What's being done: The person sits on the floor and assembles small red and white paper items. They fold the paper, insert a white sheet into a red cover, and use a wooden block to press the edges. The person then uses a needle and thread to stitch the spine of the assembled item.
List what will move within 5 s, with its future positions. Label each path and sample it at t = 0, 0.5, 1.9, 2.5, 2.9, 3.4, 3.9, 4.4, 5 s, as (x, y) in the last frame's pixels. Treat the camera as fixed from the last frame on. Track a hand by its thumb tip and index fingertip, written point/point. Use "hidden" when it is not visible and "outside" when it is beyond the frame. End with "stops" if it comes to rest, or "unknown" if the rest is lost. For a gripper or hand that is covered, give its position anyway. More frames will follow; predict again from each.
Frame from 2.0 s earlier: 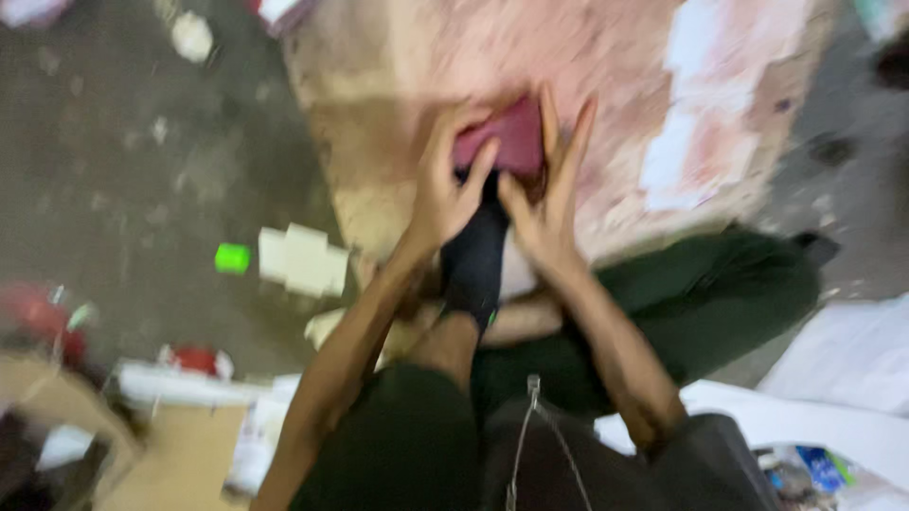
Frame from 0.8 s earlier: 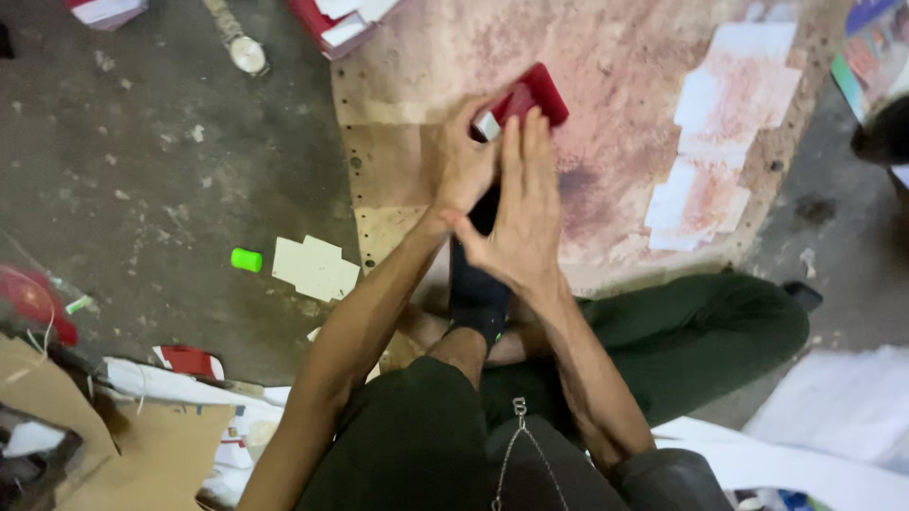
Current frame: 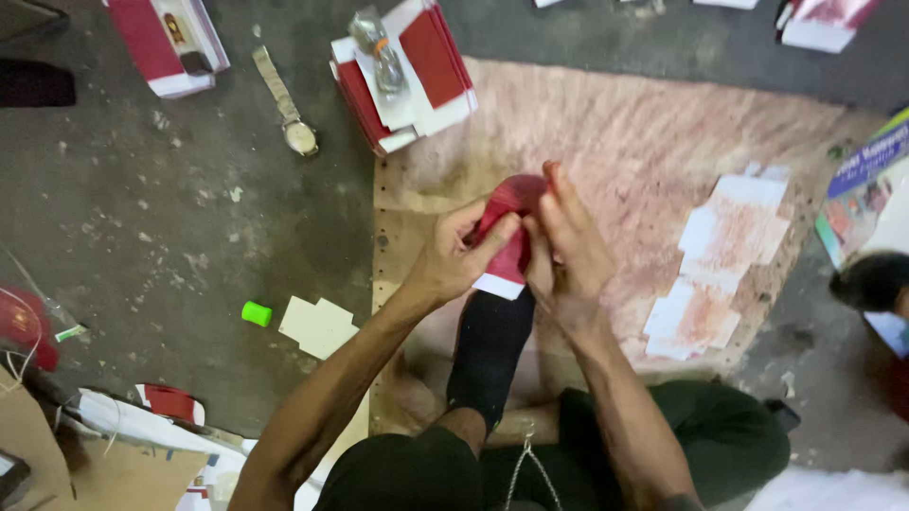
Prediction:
stack of folded red paper covers: (507, 234) (535, 102) (519, 15) hidden hidden hidden hidden hidden hidden
stack of flat red and white paper blanks: (412, 74) (412, 74) (412, 74) (472, 140) (580, 312) (574, 310) (567, 284) (564, 332) (585, 341)
shiny metal paperweight: (378, 54) (378, 54) (378, 54) (370, 119) hidden hidden hidden hidden hidden
left hand: (510, 230)/(520, 215) (496, 136)/(505, 122) (435, 39)/(392, 15) (416, 125)/(381, 89) (545, 299)/(552, 271) (531, 289)/(544, 260) (542, 291)/(538, 264) (540, 304)/(539, 296) (568, 352)/(561, 327)
right hand: (547, 205)/(580, 163) (613, 94)/(671, 16) (527, 31)/outside (527, 87)/(537, 65) (570, 299)/(622, 271) (560, 298)/(615, 268) (553, 283)/(572, 268) (587, 349)/(595, 335) (582, 345)/(583, 339)

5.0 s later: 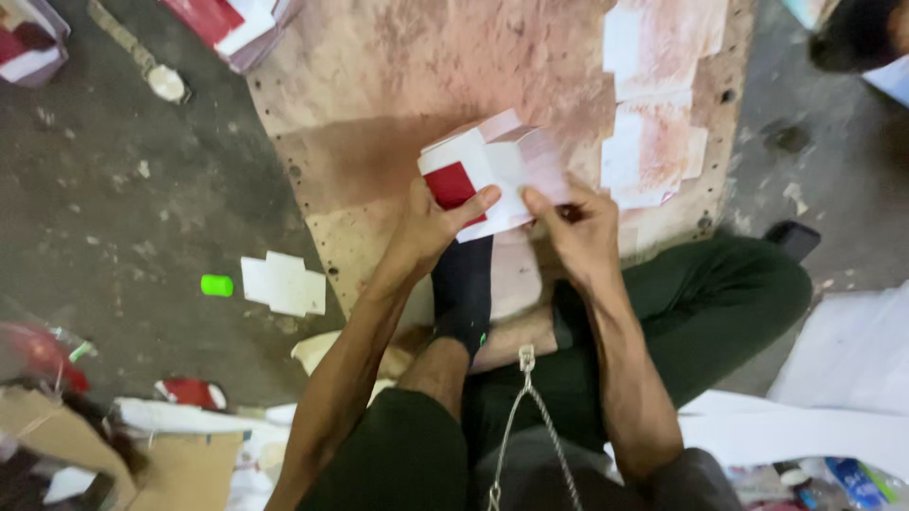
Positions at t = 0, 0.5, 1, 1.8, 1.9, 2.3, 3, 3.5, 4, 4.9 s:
stack of flat red and white paper blanks: (487, 176) (522, 193) (541, 171) (558, 157) (559, 156) (540, 152) (527, 144) (539, 147) (526, 151) (554, 162)
round wooden block with dark base: (859, 34) (859, 34) hidden hidden hidden hidden hidden hidden hidden outside
left hand: (503, 204)/(495, 181) (497, 201)/(484, 185) (516, 197)/(506, 168) (555, 186)/(538, 134) (550, 190)/(521, 125) (493, 225)/(524, 195) (496, 237)/(527, 191) (520, 198)/(525, 165) (520, 220)/(552, 161) (525, 219)/(527, 187)
right hand: (516, 190)/(519, 184) (537, 195)/(548, 191) (552, 191)/(573, 186) (554, 177)/(576, 160) (554, 174)/(588, 150) (560, 175)/(611, 129) (545, 179)/(626, 115) (571, 165)/(653, 106) (565, 166)/(652, 122) outside

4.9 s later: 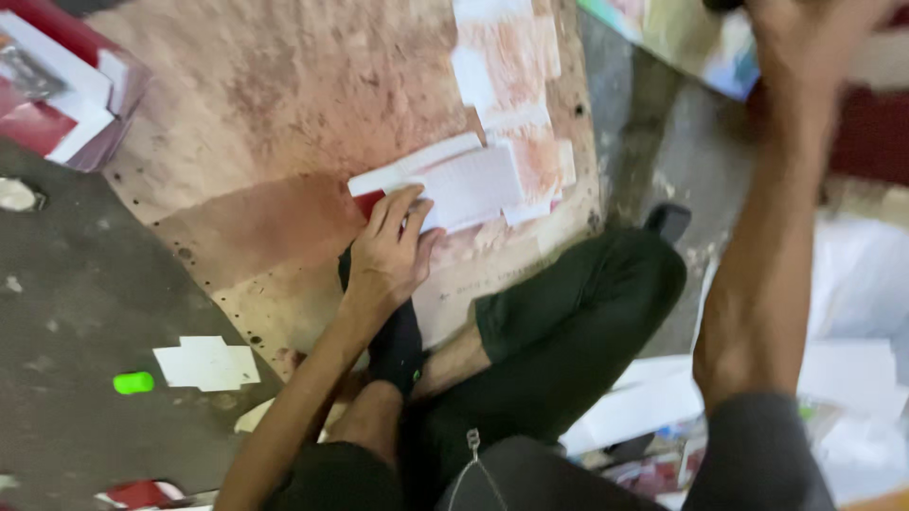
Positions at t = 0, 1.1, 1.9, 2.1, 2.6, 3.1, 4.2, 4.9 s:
stack of flat red and white paper blanks: (440, 187) (433, 188) (424, 163) (427, 181) (425, 187) (442, 166) (420, 171) (437, 197)
round wooden block with dark base: (730, 6) (455, 195) (512, 135) (625, 60) (521, 149) (473, 217) (513, 161) (517, 182)
left hand: (431, 245)/(421, 216) (426, 243)/(383, 167) (416, 235)/(437, 200) (407, 231)/(430, 192) (437, 228)/(407, 162) (409, 223)/(377, 147) (429, 240)/(454, 203) (435, 229)/(463, 192)
right hand: (734, 35)/(756, 32) (446, 219)/(465, 179) (506, 161)/(513, 131) (635, 52)/(642, 53) (497, 169)/(513, 157) (441, 210)/(458, 172) (505, 176)/(509, 148) (487, 180)/(506, 151)

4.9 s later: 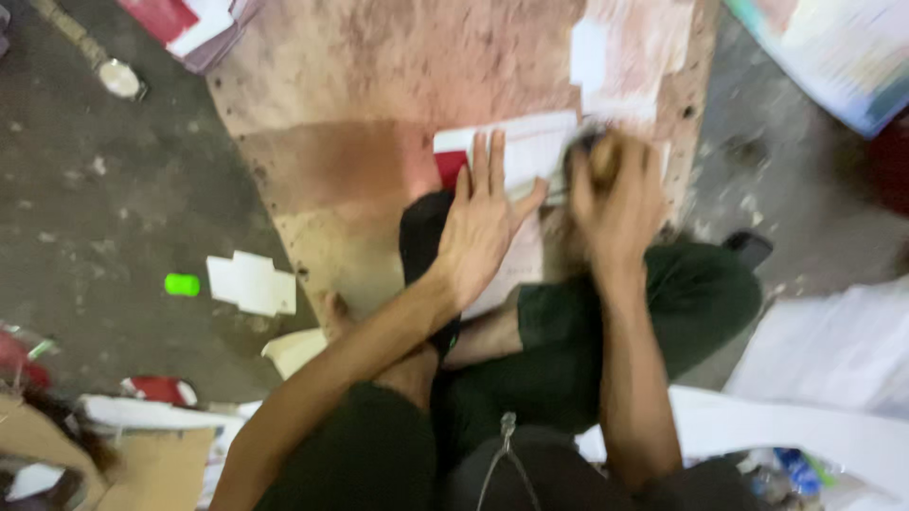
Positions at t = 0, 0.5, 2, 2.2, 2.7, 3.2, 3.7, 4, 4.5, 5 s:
stack of flat red and white paper blanks: (511, 156) (508, 136) (517, 142) (521, 143) (566, 159) (546, 157) (523, 194) (474, 193) (391, 190) (394, 170)
small stack of flat red and white paper blanks: hidden hidden hidden (415, 97) (305, 71) stops
round wooden block with dark base: (596, 159) (606, 186) (694, 19) stops
left hand: (500, 189)/(540, 156) (486, 191)/(525, 153) (472, 155)/(488, 121) (394, 116)/(393, 83) (533, 157)/(567, 88) (533, 175)/(532, 67) (476, 206)/(470, 180) (451, 244)/(456, 196) (378, 202)/(376, 149) (381, 193)/(376, 171)
right hand: (574, 148)/(607, 120) (597, 164)/(616, 128) (529, 178)/(583, 94) (529, 190)/(576, 103) (573, 205)/(630, 161) (551, 188)/(582, 170) (531, 194)/(542, 180) (481, 210)/(489, 198) (534, 297)/(523, 291) (499, 201)/(506, 186)

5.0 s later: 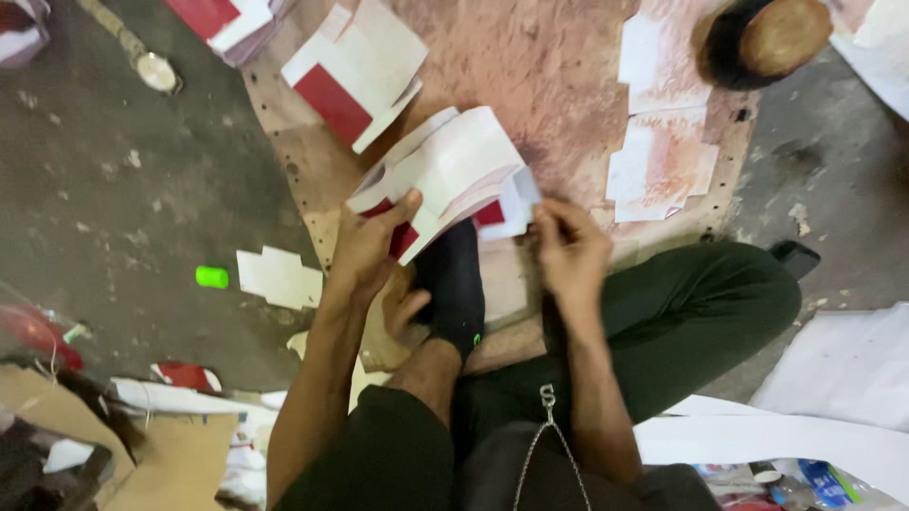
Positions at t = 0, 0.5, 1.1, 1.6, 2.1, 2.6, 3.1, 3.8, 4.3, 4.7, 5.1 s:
stack of flat red and white paper blanks: (438, 179) (501, 208) (467, 184) (472, 168) (483, 184) (491, 209) (478, 205) (473, 183) (467, 158) (498, 230) (490, 233)
small pile of folded red and white paper covers: (508, 207) (529, 236) (507, 225) (501, 220) (492, 133) (515, 243) (502, 243) (511, 222) (506, 210) (516, 269) (501, 154)
left hand: (423, 201)/(419, 177) (478, 207)/(471, 174) (456, 197)/(455, 191) (473, 204)/(465, 197) (456, 206)/(452, 169) (466, 204)/(453, 179) (465, 200)/(457, 182) (454, 188)/(450, 162) (461, 202)/(454, 174) (466, 185)/(464, 153) (471, 209)/(465, 163)
right hand: (538, 218)/(546, 204) (541, 211)/(544, 192) (526, 212)/(533, 187) (530, 218)/(522, 206) (535, 219)/(538, 194) (532, 200)/(531, 178) (522, 209)/(522, 188) (533, 214)/(536, 196) (537, 206)/(536, 180) (545, 227)/(546, 204) (534, 218)/(531, 190)

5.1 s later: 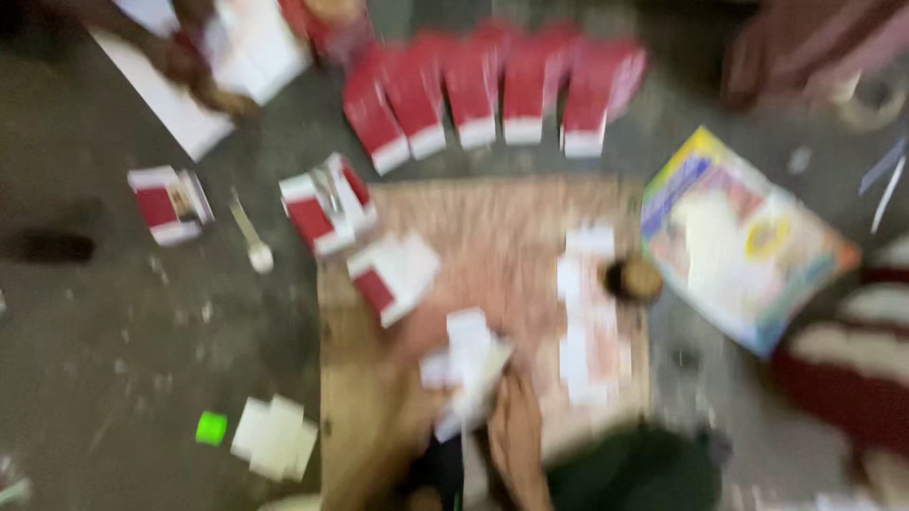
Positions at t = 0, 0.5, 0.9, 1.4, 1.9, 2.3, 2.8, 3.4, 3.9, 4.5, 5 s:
stack of flat red and white paper blanks: (466, 380) (465, 387) (454, 348) (454, 307) (461, 351) (472, 374) (462, 391) (454, 356) (454, 362) (444, 359) (440, 341)
small pile of folded red and white paper covers: (472, 332) (471, 343) (482, 384) (485, 342) (490, 396) (486, 406) (478, 426) (449, 317) (444, 318) (476, 383) (473, 368)
left hand: (454, 361)/(451, 333) (456, 380)/(455, 346) (453, 368)/(446, 344) (465, 428)/(458, 405) (470, 360)/(462, 337) (475, 358)/(465, 331) (461, 374)/(447, 345) (453, 372)/(441, 353) (445, 351)/(432, 337) (437, 366)/(427, 354) (437, 348)/(423, 332)
right hand: (494, 373)/(491, 357) (503, 377)/(503, 357) (500, 405)/(497, 383) (502, 383)/(502, 369) (506, 406)/(506, 386) (498, 380)/(499, 366) (502, 385)/(507, 371) (489, 391)/(488, 376) (487, 385)/(488, 366) (484, 385)/(485, 369) (481, 381)/(483, 367)

